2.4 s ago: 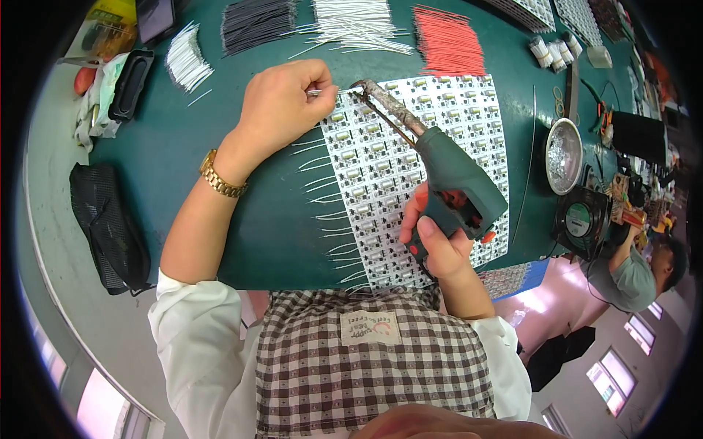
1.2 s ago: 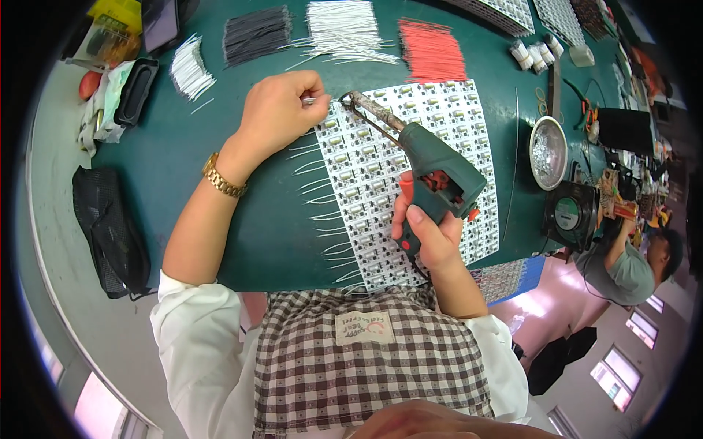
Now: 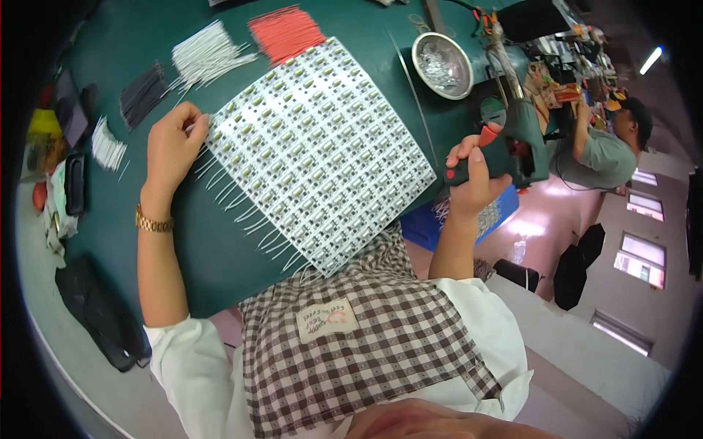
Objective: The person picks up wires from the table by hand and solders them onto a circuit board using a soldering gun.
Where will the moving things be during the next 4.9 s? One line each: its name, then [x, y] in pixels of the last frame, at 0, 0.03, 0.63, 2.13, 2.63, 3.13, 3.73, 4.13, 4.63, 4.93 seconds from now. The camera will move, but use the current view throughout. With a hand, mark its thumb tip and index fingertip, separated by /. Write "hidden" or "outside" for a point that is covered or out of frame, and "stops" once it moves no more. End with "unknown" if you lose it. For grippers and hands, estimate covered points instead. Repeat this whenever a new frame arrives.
green soldering gun: [520, 134] [516, 130] [336, 124] [351, 151] [374, 129] [360, 153] [351, 157] [347, 160] [343, 159] [361, 160]
short white wire: [205, 121] [204, 121] [217, 123] [219, 124] [215, 125] [219, 124] stops
left hand: [205, 117]/[195, 125] [202, 117]/[192, 125] [223, 123]/[213, 132] [227, 127]/[218, 137] [225, 126]/[215, 135] [231, 126]/[222, 138] stops
right hand: [471, 148]/[486, 121] [472, 149]/[487, 121] [317, 185]/[306, 143] [333, 204]/[331, 201] [350, 193]/[346, 146] [342, 209]/[330, 171] [338, 215]/[335, 204] [335, 211]/[334, 212] [332, 206]/[333, 205] [337, 209]/[332, 180]

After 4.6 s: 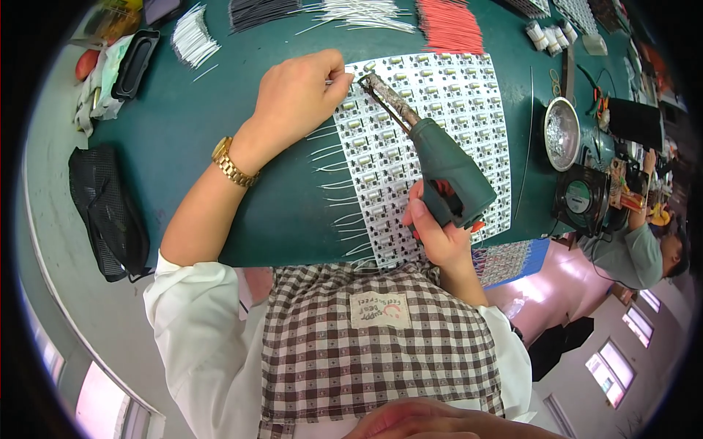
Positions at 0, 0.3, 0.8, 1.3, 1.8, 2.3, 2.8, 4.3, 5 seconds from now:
green soldering gun: [444, 164] [459, 172] [501, 177] [462, 171] [443, 169] [434, 172] [470, 183] [442, 170] [440, 173]
short white wire: [347, 72] [348, 73] [326, 68] stops
left hand: [347, 79]/[331, 80] [349, 77]/[332, 79] [329, 65]/[310, 67] [346, 88]/[332, 91] stops
right hand: [415, 202]/[414, 201] [417, 206]/[423, 177] [456, 216]/[464, 172] [423, 210]/[428, 173] [416, 209]/[419, 189] [413, 211]/[410, 201] [429, 217]/[437, 180] [414, 210]/[417, 180] [412, 210]/[413, 207]

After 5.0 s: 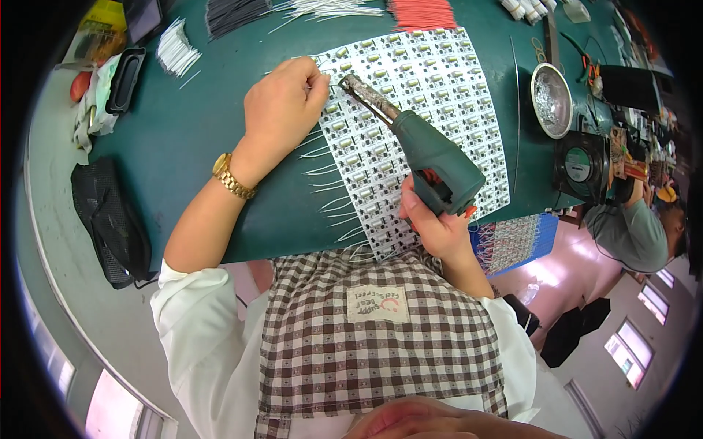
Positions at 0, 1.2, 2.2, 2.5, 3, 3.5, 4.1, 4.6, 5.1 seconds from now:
green soldering gun: [432, 155] [432, 151] [452, 157] [466, 153] [450, 152] [461, 158] [459, 168] [463, 155] [454, 156]
short white wire: [190, 80] [190, 80] [190, 80] [190, 80] [190, 80] [197, 71] [191, 69] [192, 68] [333, 89]
left hand: [326, 78]/[311, 83] [325, 78]/[312, 82] [326, 78]/[311, 84] [327, 79]/[311, 85] [326, 78]/[310, 82] [196, 74]/[190, 76] [188, 66]/[183, 63] [189, 62]/[195, 60] [327, 95]/[317, 101]
right hand: [407, 195]/[407, 192] [404, 193]/[405, 175] [414, 197]/[418, 162] [427, 190]/[434, 154] [414, 196]/[415, 161] [430, 199]/[434, 165] [425, 206]/[428, 173] [430, 194]/[432, 162] [420, 195]/[424, 161]

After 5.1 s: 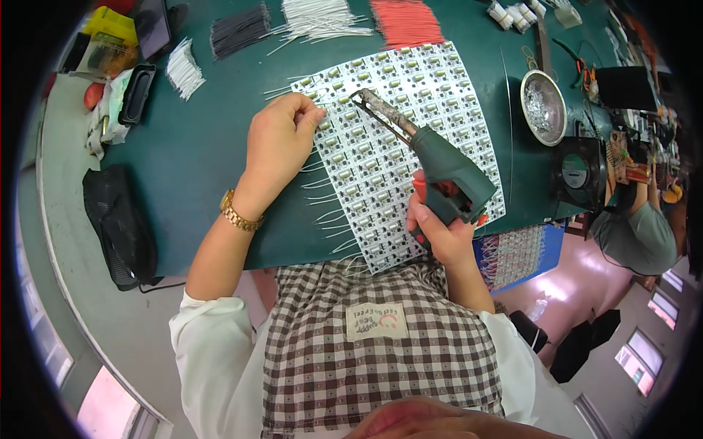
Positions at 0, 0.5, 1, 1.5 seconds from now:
green soldering gun: [446, 168] [437, 174] [431, 179] [429, 177]
right hand: [413, 208]/[416, 174] [408, 213]/[409, 182] [402, 219]/[403, 205] [406, 212]/[404, 207]

